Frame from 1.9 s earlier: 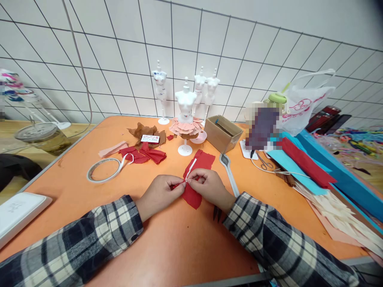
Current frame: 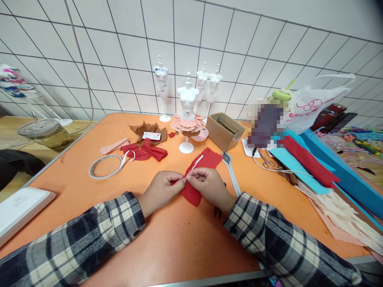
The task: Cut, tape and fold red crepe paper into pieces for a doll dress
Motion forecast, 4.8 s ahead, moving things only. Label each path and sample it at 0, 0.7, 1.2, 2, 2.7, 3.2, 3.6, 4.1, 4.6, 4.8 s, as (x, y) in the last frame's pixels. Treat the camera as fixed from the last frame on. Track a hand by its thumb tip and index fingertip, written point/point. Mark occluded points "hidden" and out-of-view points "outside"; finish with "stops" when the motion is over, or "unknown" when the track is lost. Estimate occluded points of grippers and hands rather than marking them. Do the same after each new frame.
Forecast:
red crepe paper strip with taped edge: (200, 169) (202, 168) (191, 187) (179, 187) (178, 190) (178, 191) (178, 190) (179, 189) (182, 179) (181, 186)
white tape backing strip: (196, 163) (197, 163) (193, 172) (208, 162) (218, 136) (221, 122) (224, 119) hidden hidden hidden
left hand: (185, 181)/(176, 190) (188, 180)/(180, 190) (180, 184)/(171, 195) (157, 185)/(148, 189) (154, 188)/(148, 190) (154, 189)/(149, 190) (154, 188)/(149, 191) (154, 187)/(152, 189) (158, 178)/(151, 185) (164, 171)/(162, 173)
right hand: (188, 179)/(187, 180) (188, 177)/(189, 178) (201, 169)/(201, 170) (226, 158)/(225, 160) (233, 132)/(235, 134) (225, 122)/(225, 122) (230, 118)/(227, 119) (213, 138)/(208, 136) (195, 178)/(195, 171) (195, 181)/(191, 171)

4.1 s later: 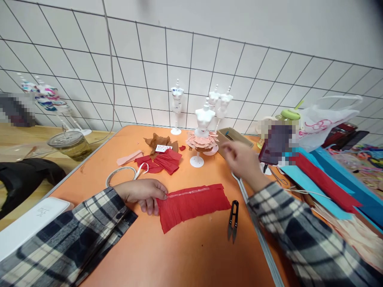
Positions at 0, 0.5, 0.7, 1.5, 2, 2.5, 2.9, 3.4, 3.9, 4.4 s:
red crepe paper strip with taped edge: (192, 205) (195, 194) (194, 202) (198, 203) (199, 189) (197, 187) (200, 184) (202, 186) (205, 186) (206, 185)
left hand: (169, 201)/(165, 203) (173, 192)/(165, 198) (179, 185)/(176, 187) (187, 203)/(191, 195) (185, 188)/(183, 178) (187, 196)/(192, 192) (192, 199)/(191, 196) (189, 200)/(191, 199) (190, 226)/(194, 212) (193, 220)/(194, 210)
right hand: (227, 154)/(221, 152) (208, 193)/(207, 185) (209, 197)/(204, 186) (214, 186)/(211, 174) (206, 218)/(206, 207) (203, 223)/(204, 217) (200, 220)/(197, 212) (203, 218)/(202, 216) (208, 214)/(208, 216) (205, 216)/(206, 215)

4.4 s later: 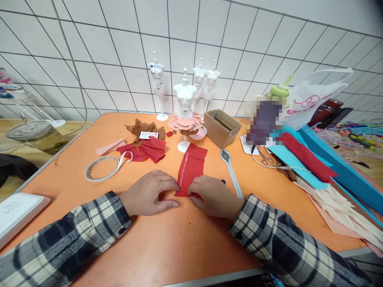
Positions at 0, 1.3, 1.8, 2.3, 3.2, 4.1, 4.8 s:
red crepe paper strip with taped edge: (191, 169) (194, 168) (194, 168) (194, 169) (195, 171) (195, 172) (188, 203)
left hand: (178, 203)/(179, 194) (178, 194)/(177, 193) (180, 192)/(177, 193) (178, 193)/(176, 194) (180, 193)/(178, 187) (183, 191)/(185, 182) (176, 181)/(172, 198)
right hand: (191, 198)/(192, 198) (191, 193)/(197, 196) (191, 194)/(197, 196) (192, 194)/(198, 197) (201, 192)/(203, 188) (190, 190)/(189, 188) (193, 171)/(193, 171)

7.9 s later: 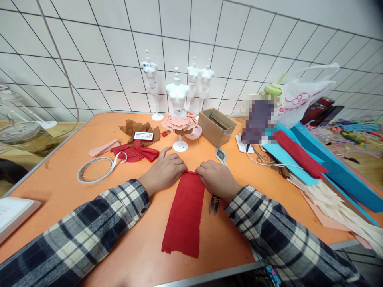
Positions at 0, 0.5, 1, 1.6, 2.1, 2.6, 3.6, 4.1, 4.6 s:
red crepe paper strip with taped edge: (184, 213) (185, 213) (185, 212) (185, 212) (184, 212) (184, 212) (182, 162) stops
left hand: (183, 170)/(186, 173) (181, 174)/(186, 174) (185, 171)/(187, 168) (188, 171)/(187, 165) (186, 171)/(185, 170) (186, 172)/(184, 171) (183, 190)/(183, 181) (179, 190)/(182, 188) (178, 187)/(181, 189)
right hand: (200, 174)/(201, 177) (202, 176)/(201, 177) (194, 171)/(195, 172) (193, 172)/(192, 172) (193, 174)/(191, 172) (192, 174)/(191, 174) (188, 186)/(192, 187) (188, 189)/(191, 188) (188, 190)/(188, 185)

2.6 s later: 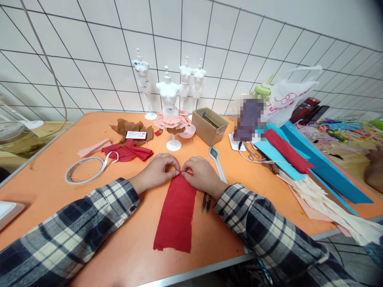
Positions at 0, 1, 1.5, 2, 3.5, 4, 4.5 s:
red crepe paper strip with taped edge: (177, 210) (174, 161) (175, 162) (177, 162) (180, 163) (181, 163) (183, 164)
left hand: (179, 170)/(177, 170) (175, 188)/(176, 179) (171, 189)/(175, 187) (170, 185)/(173, 187) (169, 185)/(171, 187) (170, 186)/(172, 190) (169, 187)/(172, 191)
right hand: (184, 172)/(184, 173) (181, 184)/(184, 186) (181, 187)/(184, 186) (180, 189)/(181, 184) (177, 186)/(182, 190) (178, 187)/(182, 191) (177, 186)/(179, 187)

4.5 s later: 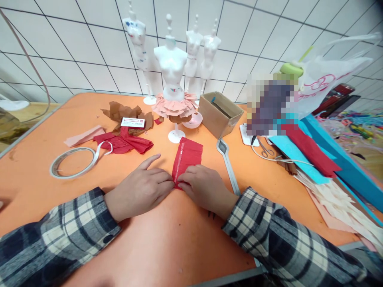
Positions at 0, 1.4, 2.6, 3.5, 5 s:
right hand: (179, 184)/(182, 185) (177, 190)/(183, 191) (180, 192)/(186, 196) (181, 186)/(184, 186) (178, 194)/(186, 192)

